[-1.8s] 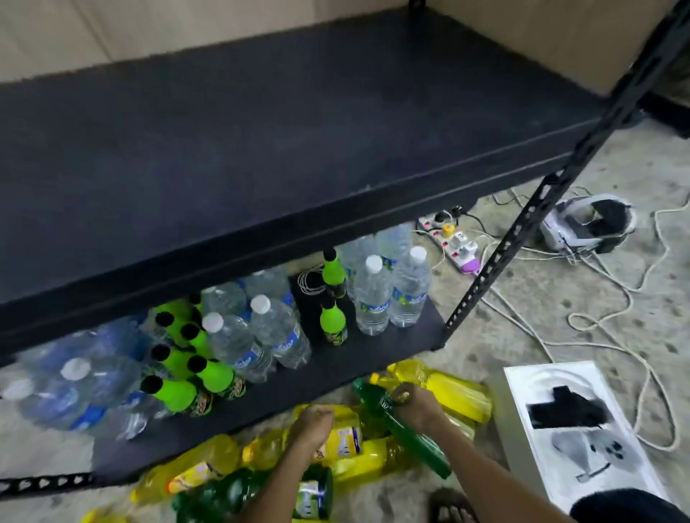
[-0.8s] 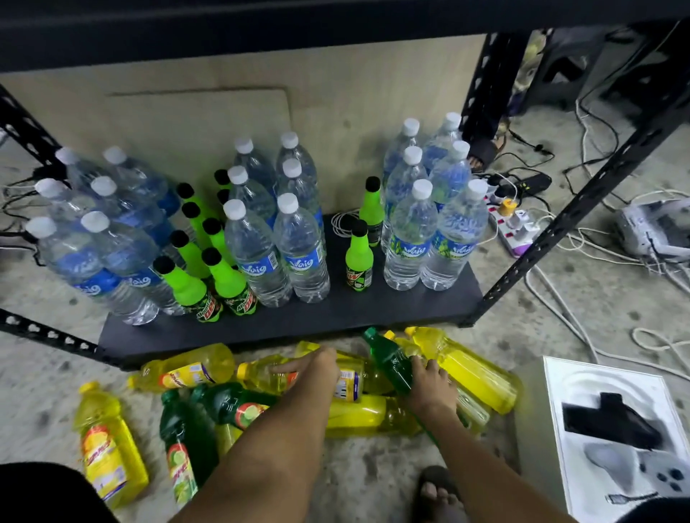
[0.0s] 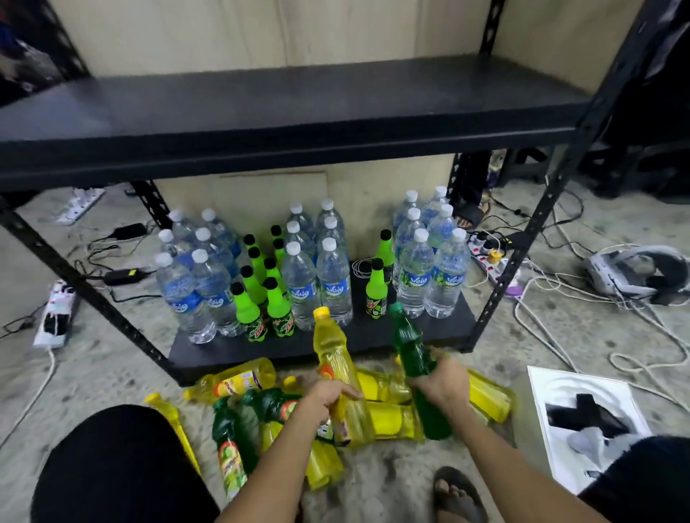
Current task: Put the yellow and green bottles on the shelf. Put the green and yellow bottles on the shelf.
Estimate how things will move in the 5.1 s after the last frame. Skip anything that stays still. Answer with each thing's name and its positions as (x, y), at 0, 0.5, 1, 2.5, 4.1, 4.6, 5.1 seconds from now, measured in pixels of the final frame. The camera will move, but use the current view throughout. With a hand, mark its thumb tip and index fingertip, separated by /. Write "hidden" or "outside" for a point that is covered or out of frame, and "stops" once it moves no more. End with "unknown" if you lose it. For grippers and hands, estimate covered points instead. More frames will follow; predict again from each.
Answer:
yellow dish soap bottle: (341, 377) (351, 286) outside outside hidden hidden hidden
green dish soap bottle: (419, 373) (454, 287) outside outside hidden hidden hidden
green dish soap bottle: (287, 410) (287, 410) hidden hidden hidden hidden (304, 391)
left hand: (365, 403)/(348, 389) (393, 317)/(315, 256) (475, 0)/outside (432, 25)/outside unknown
right hand: (404, 383)/(423, 351) (427, 297)/(466, 256) outside outside unknown

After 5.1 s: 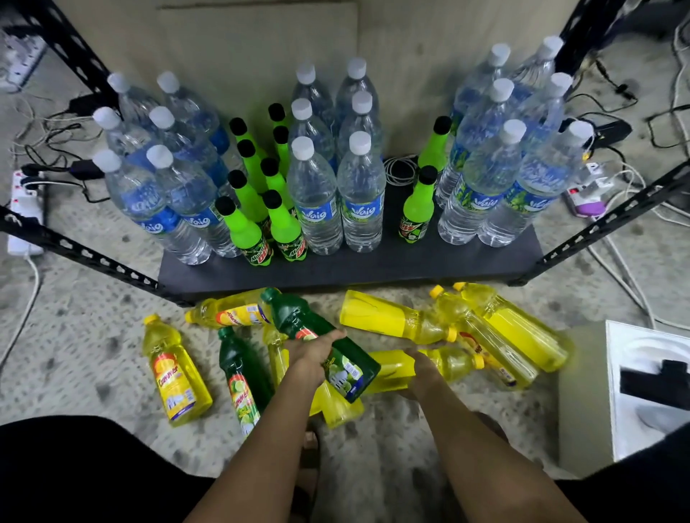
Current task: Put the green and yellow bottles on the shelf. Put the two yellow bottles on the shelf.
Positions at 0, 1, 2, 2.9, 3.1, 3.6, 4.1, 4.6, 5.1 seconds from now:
yellow dish soap bottle: (418, 368) outside hidden hidden hidden hidden hidden hidden hidden
yellow dish soap bottle: (334, 394) (334, 394) (334, 394) (334, 394) (334, 394) (334, 394) (334, 394) (324, 367) (340, 363)
left hand: (352, 331)/(314, 338) (588, 267)/(353, 149) unknown
right hand: (400, 348)/(408, 362) (650, 243)/outside unknown

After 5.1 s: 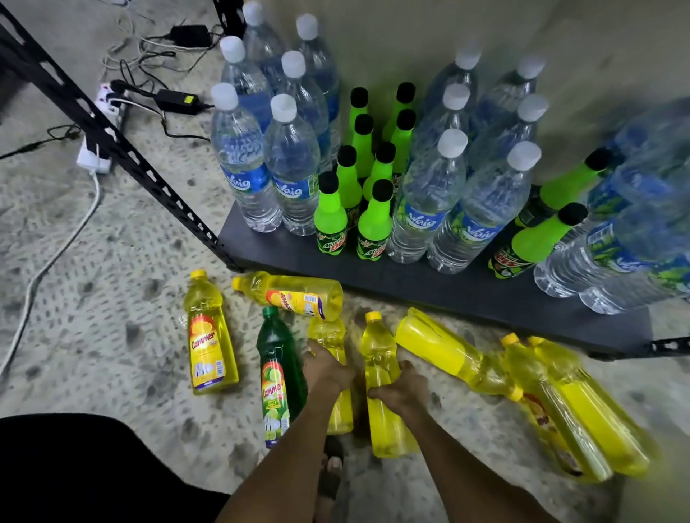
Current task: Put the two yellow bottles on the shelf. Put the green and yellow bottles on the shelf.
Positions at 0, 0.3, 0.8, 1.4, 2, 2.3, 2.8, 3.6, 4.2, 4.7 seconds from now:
yellow dish soap bottle: (331, 374) (331, 374) (368, 400) (538, 408) hidden hidden hidden hidden hidden hidden
yellow dish soap bottle: (385, 386) (398, 403) (434, 391) outside hidden hidden hidden hidden hidden hidden
left hand: (353, 365)/(307, 340) (358, 363)/(306, 340) (399, 390)/(360, 374) (587, 431)/(487, 294) unknown
right hand: (364, 394)/(392, 368) (381, 416)/(407, 378) (411, 405)/(446, 364) (683, 440)/outside unknown

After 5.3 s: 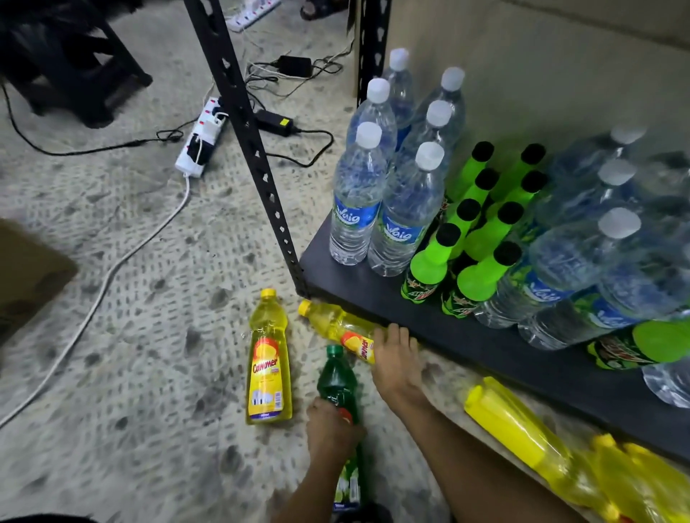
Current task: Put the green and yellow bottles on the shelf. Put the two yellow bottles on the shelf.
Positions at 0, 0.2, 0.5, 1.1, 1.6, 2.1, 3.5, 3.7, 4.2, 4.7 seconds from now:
green dish soap bottle: (341, 427) (332, 426) (328, 424) (331, 403) outside hidden hidden hidden hidden hidden
yellow dish soap bottle: (351, 333) (351, 335) (352, 334) (380, 363) (593, 419) hidden hidden hidden hidden hidden
left hand: (364, 426)/(325, 406) (351, 423)/(317, 405) (346, 420)/(313, 403) (352, 405)/(319, 384) (510, 493)/(402, 380) unknown
right hand: (386, 366)/(381, 334) (385, 356)/(379, 339) (383, 372)/(383, 337) (377, 411)/(410, 368) outside/(636, 424) unknown

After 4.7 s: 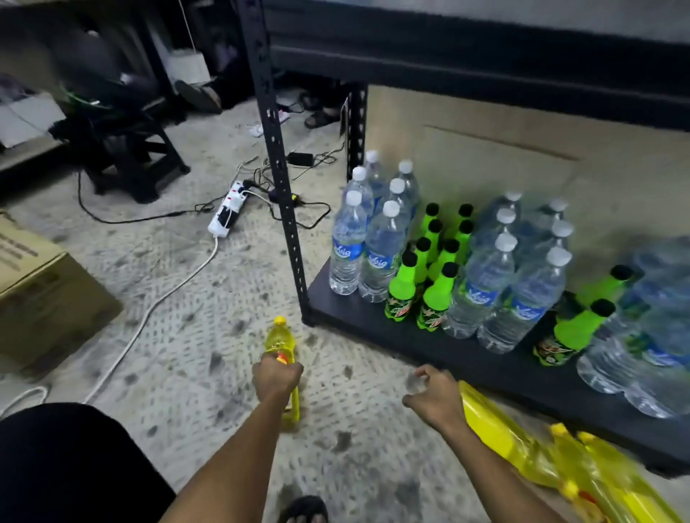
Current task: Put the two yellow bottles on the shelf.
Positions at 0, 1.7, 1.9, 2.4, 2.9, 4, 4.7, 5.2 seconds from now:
yellow dish soap bottle: (282, 370) (343, 397) (347, 397) (358, 403) (362, 413) (633, 319) hidden outside
yellow dish soap bottle: (509, 437) (507, 432) (503, 440) (465, 452) (461, 449) outside hidden outside
left hand: (300, 368)/(282, 362) (369, 407)/(334, 381) (375, 409)/(340, 380) (381, 418)/(350, 387) (383, 423)/(354, 396) outside/(625, 262) unknown
right hand: (404, 402)/(410, 379) (502, 408)/(489, 432) (491, 405)/(484, 429) (451, 431)/(462, 442) (444, 424)/(496, 452) outside unknown

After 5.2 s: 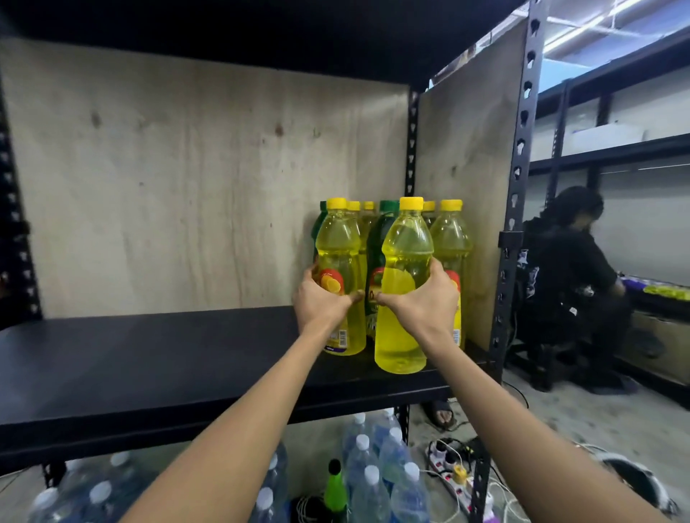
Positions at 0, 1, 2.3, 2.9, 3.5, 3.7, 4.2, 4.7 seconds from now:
yellow dish soap bottle: (340, 278) (337, 315) (337, 315) (337, 315) (337, 315) (337, 315) (337, 315) hidden
yellow dish soap bottle: outside outside outside outside outside outside (213, 292) (294, 268)
yellow dish soap bottle: outside outside outside outside outside outside (343, 308) (334, 283)
left hand: (365, 287)/(316, 263) outside outside outside outside outside/(295, 511) (244, 323)/(213, 276) (319, 283)/(284, 245)
right hand: (371, 290)/(432, 256) outside outside outside outside outside (306, 346)/(371, 281) (307, 298)/(369, 268)

